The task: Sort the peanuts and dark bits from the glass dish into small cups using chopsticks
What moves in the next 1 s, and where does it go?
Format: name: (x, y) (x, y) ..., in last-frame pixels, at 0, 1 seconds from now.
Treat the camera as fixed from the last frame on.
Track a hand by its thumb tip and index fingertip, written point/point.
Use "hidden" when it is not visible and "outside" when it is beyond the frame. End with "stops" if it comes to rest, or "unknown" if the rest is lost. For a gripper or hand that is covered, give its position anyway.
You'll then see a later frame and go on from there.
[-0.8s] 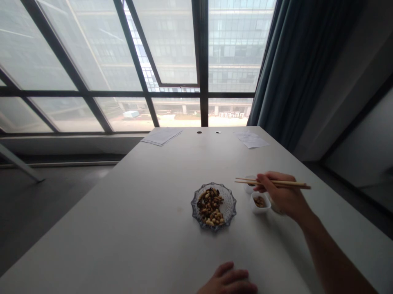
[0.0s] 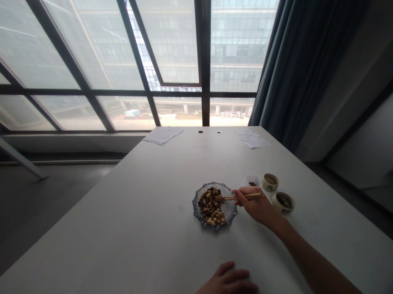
pair of wooden chopsticks: (242, 197) (287, 180)
right hand: (233, 190)/(239, 205) (271, 170)/(272, 181)

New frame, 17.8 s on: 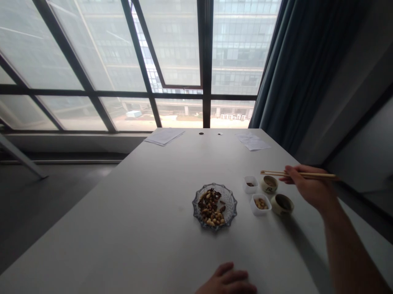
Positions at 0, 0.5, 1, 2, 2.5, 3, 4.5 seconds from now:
pair of wooden chopsticks: (300, 175) (299, 173) (249, 205) (251, 202) (318, 172) (316, 172) (244, 207)
small round nut: hidden hidden hidden (223, 209) (275, 170) hidden hidden
right hand: (281, 167)/(283, 174) (283, 163)/(283, 170) (237, 201)/(241, 213) (241, 195)/(247, 208) (301, 162)/(301, 170) (298, 160)/(299, 168) (230, 204)/(234, 215)

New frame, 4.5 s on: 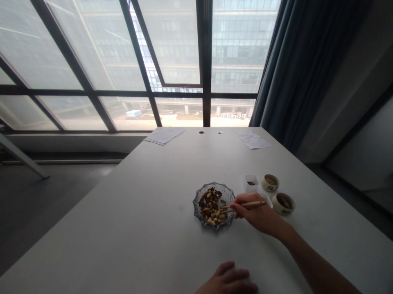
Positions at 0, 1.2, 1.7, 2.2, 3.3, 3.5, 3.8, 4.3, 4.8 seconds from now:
pair of wooden chopsticks: (244, 206) (312, 172) (273, 190) (243, 209) (302, 188) (301, 188) (285, 190) (248, 206) (248, 205)
right hand: (231, 203)/(235, 214) (295, 163)/(296, 171) (257, 183)/(257, 192) (230, 207)/(236, 219) (281, 180)/(283, 189) (280, 182)/(283, 192) (265, 182)/(266, 193) (235, 203)/(240, 215) (234, 201)/(239, 213)

